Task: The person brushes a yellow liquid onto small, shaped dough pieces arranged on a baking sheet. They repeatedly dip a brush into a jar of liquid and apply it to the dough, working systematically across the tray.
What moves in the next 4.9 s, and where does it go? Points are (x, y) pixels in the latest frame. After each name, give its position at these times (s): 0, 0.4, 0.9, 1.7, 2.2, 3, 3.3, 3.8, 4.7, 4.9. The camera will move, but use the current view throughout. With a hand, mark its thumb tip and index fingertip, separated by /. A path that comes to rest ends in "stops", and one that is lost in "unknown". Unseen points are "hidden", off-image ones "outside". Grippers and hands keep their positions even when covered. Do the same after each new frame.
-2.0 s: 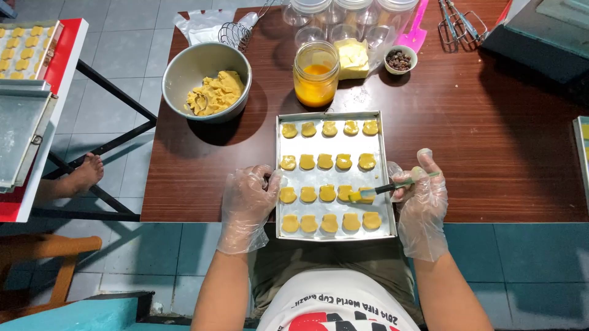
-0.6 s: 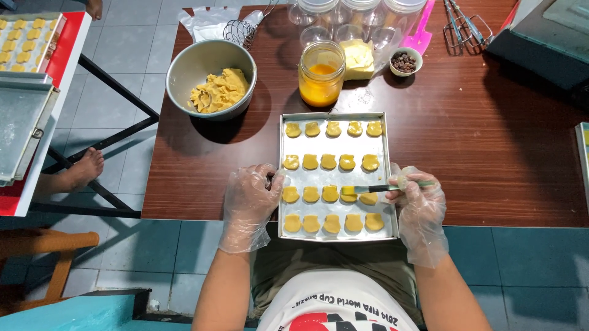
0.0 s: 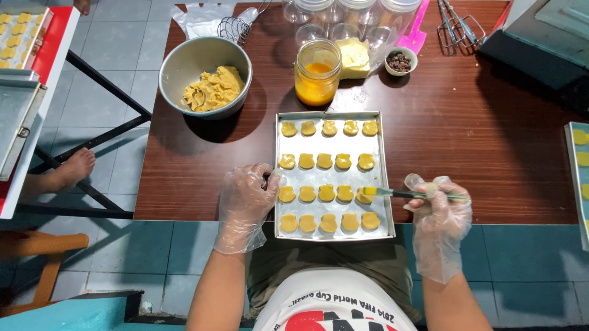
green-handled pastry brush: (412, 194) (425, 198) (421, 198) (410, 202) (413, 201) (424, 197) (408, 196) (406, 197) (424, 198) (421, 202)
right hand: (430, 187)/(438, 189) (440, 191)/(452, 194) (434, 190)/(447, 192) (425, 194)/(434, 194) (428, 193)/(438, 192) (438, 190)/(451, 190) (421, 193)/(432, 194) (420, 189)/(432, 192) (439, 192)/(450, 194) (436, 196)/(450, 197)

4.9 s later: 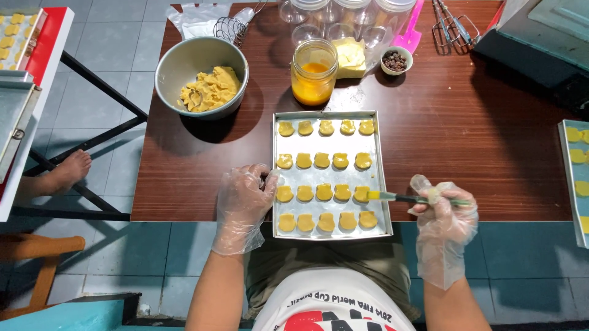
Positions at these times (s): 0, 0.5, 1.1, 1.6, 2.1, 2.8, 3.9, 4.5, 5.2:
green-handled pastry brush: (418, 200) (422, 200) (424, 199) (427, 197) (419, 196) (421, 193) (413, 192) (418, 193) (430, 188)
right hand: (433, 194)/(447, 194) (430, 194)/(445, 195) (437, 199)/(445, 194) (436, 192)/(451, 193) (430, 193)/(441, 194) (433, 191)/(444, 190) (424, 190)/(434, 189) (435, 198)/(443, 188) (442, 182)/(454, 190)

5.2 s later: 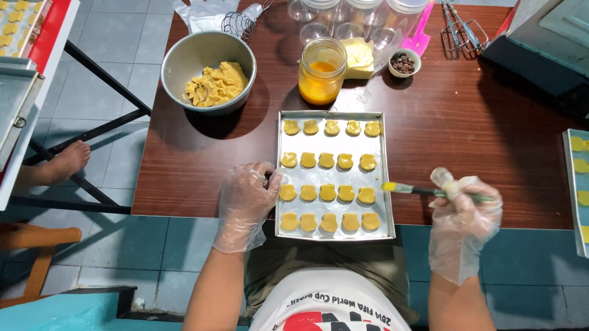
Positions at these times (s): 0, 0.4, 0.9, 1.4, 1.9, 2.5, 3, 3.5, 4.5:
green-handled pastry brush: (434, 192) (414, 70) (341, 47) (343, 46) (340, 54) (341, 52) (343, 51) (345, 51) (377, 42)
right hand: (447, 186)/(459, 195) (461, 64)/(459, 62) (343, 36)/(342, 24) (345, 34)/(345, 29) (340, 44)/(337, 42) (346, 39)/(344, 32) (350, 38)/(347, 32) (352, 38)/(349, 31) (423, 9)/(416, 18)

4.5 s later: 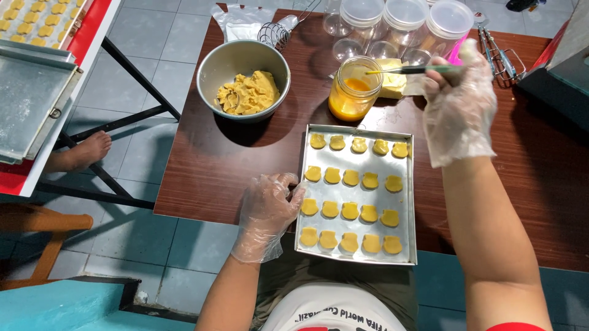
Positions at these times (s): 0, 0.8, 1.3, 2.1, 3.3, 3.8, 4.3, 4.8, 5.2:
green-handled pastry brush: (416, 69) (389, 242) (352, 250) (356, 249) (359, 256) (372, 250) (372, 249) (367, 249) (372, 253)
right hand: (471, 43)/(459, 49) (420, 252)/(418, 244) (375, 264)/(364, 250) (374, 261)/(365, 248) (381, 265)/(370, 257) (401, 264)/(393, 256) (398, 262)/(387, 253) (390, 259)/(379, 252) (399, 264)/(387, 258)

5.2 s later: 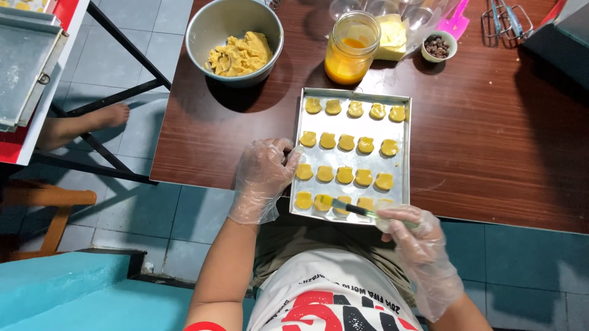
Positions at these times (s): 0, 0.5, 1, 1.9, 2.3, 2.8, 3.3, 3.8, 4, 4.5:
green-handled pastry brush: (366, 212) (381, 210) (361, 213) (366, 218) (379, 214) (384, 208) (394, 189) (403, 1) (378, 11) (370, 21)
left hand: (299, 153)/(288, 150) (297, 153)/(288, 150) (301, 153)/(287, 148) (300, 153)/(288, 149) (299, 152)/(288, 148) (299, 152)/(287, 148) (299, 151)/(289, 147) (299, 151)/(289, 147) (298, 151)/(288, 148) (284, 145)/(284, 153)
right hand: (393, 222)/(381, 217) (404, 218)/(394, 213) (382, 221)/(371, 215) (393, 226)/(383, 219) (403, 224)/(394, 217) (408, 217)/(399, 211) (414, 201)/(408, 189) outside outside/(380, 3) outside/(377, 18)

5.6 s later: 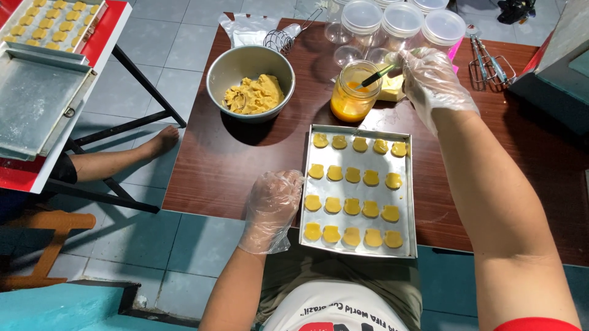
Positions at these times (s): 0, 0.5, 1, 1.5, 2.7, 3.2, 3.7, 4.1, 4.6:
green-handled pastry brush: (379, 74) (378, 69) (422, 112) (397, 237) (403, 249) (396, 248) (385, 252) (390, 256) (404, 256)
right hand: (401, 52)/(389, 65) (393, 51)/(385, 70) (458, 102)/(457, 118) (431, 249)/(420, 243) (430, 256)/(424, 254) (422, 256)/(417, 256) (409, 260)/(402, 260) (417, 263)/(413, 262) (431, 262)/(425, 260)

